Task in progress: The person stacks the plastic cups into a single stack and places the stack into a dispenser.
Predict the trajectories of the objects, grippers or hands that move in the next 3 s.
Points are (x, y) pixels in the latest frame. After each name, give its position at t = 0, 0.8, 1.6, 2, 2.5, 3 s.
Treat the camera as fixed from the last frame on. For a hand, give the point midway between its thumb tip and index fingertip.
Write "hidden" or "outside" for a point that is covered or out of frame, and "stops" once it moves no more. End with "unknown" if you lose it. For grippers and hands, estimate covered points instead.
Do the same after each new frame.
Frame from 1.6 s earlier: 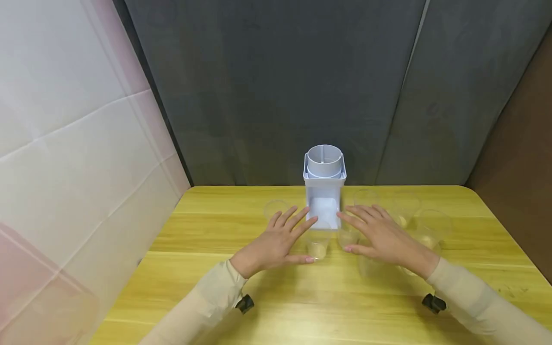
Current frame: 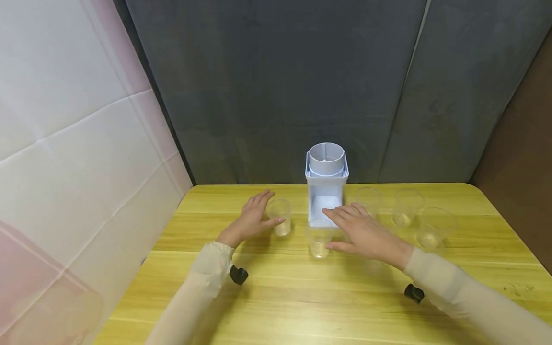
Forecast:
clear plastic cup: (281, 217) (283, 223) (289, 237) (292, 246) (295, 251) (299, 252)
clear plastic cup: (319, 241) (319, 241) (319, 241) (319, 241) (320, 240) (324, 226)
left hand: (266, 205) (271, 216) (277, 231) (280, 239) (284, 246) (286, 247)
right hand: (313, 228) (309, 227) (308, 227) (307, 229) (307, 228) (314, 215)

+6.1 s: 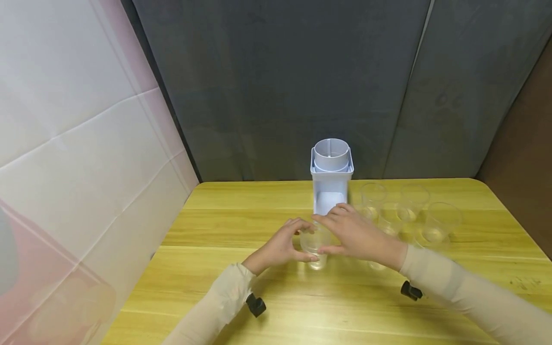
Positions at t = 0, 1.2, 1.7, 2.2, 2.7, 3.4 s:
right hand: (303, 234) (305, 237) (306, 235) (326, 217) (347, 208) (347, 212)

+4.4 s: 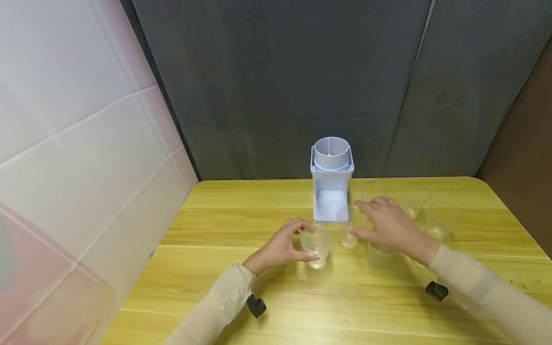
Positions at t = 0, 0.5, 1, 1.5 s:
clear plastic cup: (352, 228) (348, 234) (347, 226) (347, 214)

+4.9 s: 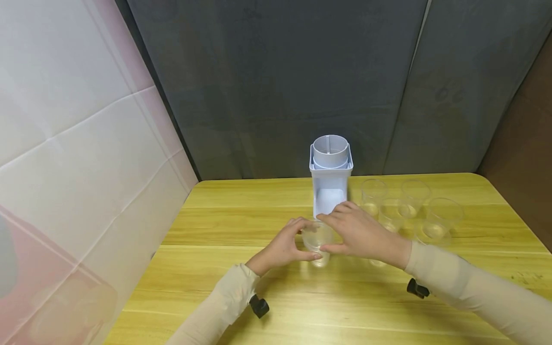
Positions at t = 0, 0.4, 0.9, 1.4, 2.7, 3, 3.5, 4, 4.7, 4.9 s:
right hand: (308, 232) (309, 233) (309, 234) (309, 233) (362, 205) (376, 202) (378, 205) (379, 206) stops

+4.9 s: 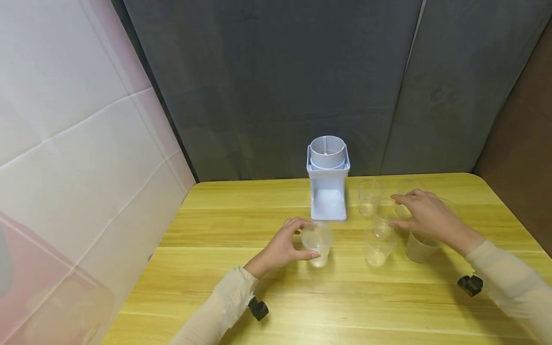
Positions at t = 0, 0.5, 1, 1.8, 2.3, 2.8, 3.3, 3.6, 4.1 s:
clear plastic cup: (386, 220) (384, 220) (385, 217) (386, 206) (377, 201) (365, 206) (354, 218) (352, 220) (353, 209)
right hand: (377, 210) (374, 208) (375, 207) (377, 199) (368, 193) (354, 198) (342, 211) (341, 212) (343, 203)

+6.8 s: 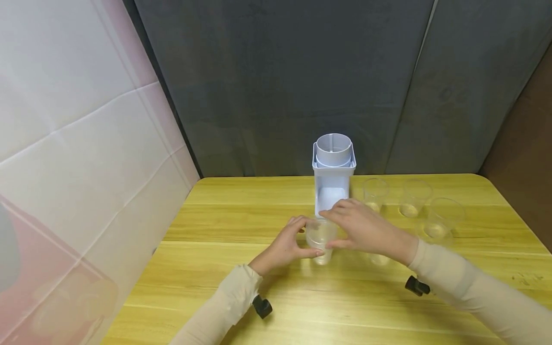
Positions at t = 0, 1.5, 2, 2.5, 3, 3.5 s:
right hand: (312, 229) (346, 220) (369, 218) (374, 231) (374, 237) (372, 235)

